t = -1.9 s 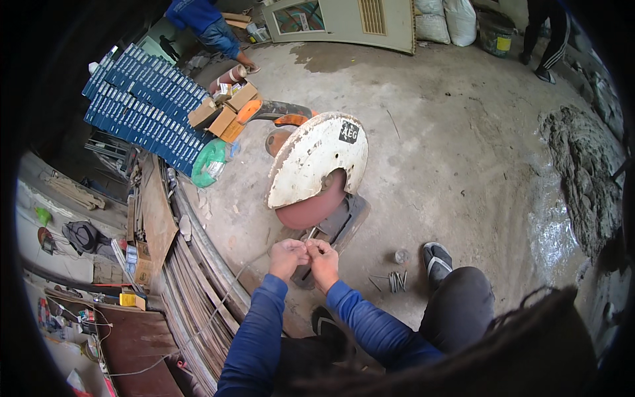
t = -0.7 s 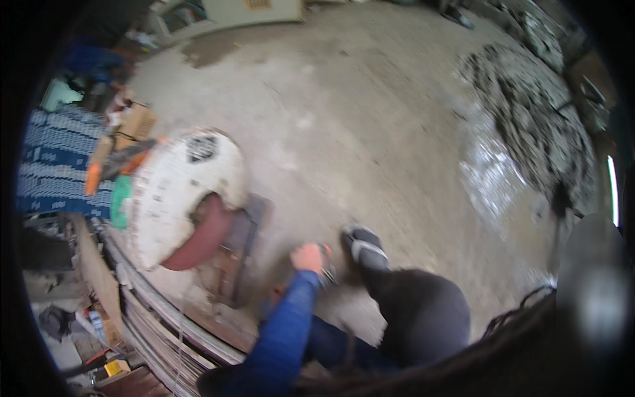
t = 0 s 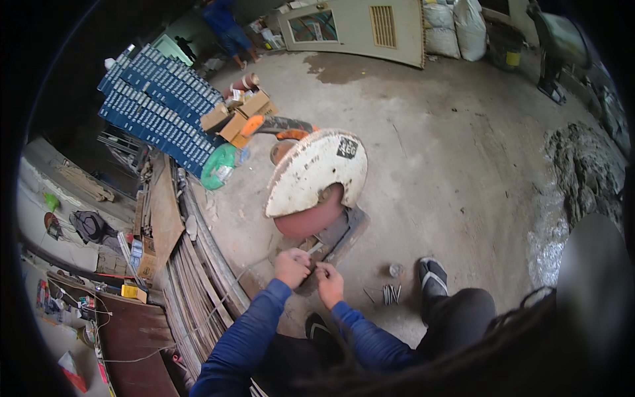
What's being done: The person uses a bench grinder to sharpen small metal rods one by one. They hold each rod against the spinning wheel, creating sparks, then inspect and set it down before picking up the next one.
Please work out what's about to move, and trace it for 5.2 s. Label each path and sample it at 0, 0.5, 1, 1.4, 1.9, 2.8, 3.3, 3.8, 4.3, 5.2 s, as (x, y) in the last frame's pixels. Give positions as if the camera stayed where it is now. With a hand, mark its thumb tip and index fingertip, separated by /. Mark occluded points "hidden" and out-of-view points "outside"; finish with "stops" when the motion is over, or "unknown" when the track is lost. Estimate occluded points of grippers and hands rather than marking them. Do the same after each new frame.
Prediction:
small metal rod: (314, 249) (296, 240) (292, 237) stops
left hand: (307, 262)/(308, 260) (290, 249)/(294, 250) (286, 244)/(288, 247) stops
right hand: (318, 269)/(319, 265) (294, 263)/(296, 247) (291, 267)/(293, 249) (292, 265)/(293, 247) (291, 265)/(291, 243) stops

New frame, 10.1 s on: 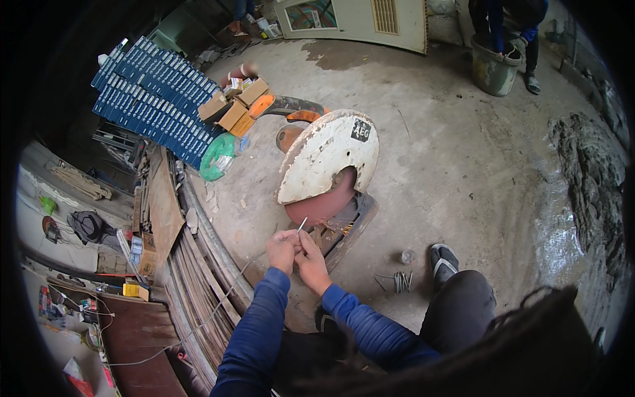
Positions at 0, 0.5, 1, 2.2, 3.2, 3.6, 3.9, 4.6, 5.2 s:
small metal rod: (302, 225) (301, 224) (301, 225) (300, 225) (315, 229) (305, 230) (308, 229) (307, 226) (309, 224)
left hand: (294, 237)/(296, 233) (293, 234)/(295, 231) (292, 234)/(293, 231) (291, 235)/(292, 233) (308, 239)/(312, 241) (298, 236)/(304, 239) (299, 235)/(305, 239) (301, 231)/(307, 237) (302, 228)/(308, 232)
right hand: (296, 254)/(300, 231) (296, 254)/(298, 231) (293, 253)/(298, 229) (293, 253)/(295, 231) (320, 237)/(318, 237) (315, 249)/(312, 247) (314, 249)/(311, 246) (318, 250)/(315, 246) (323, 248)/(320, 245)

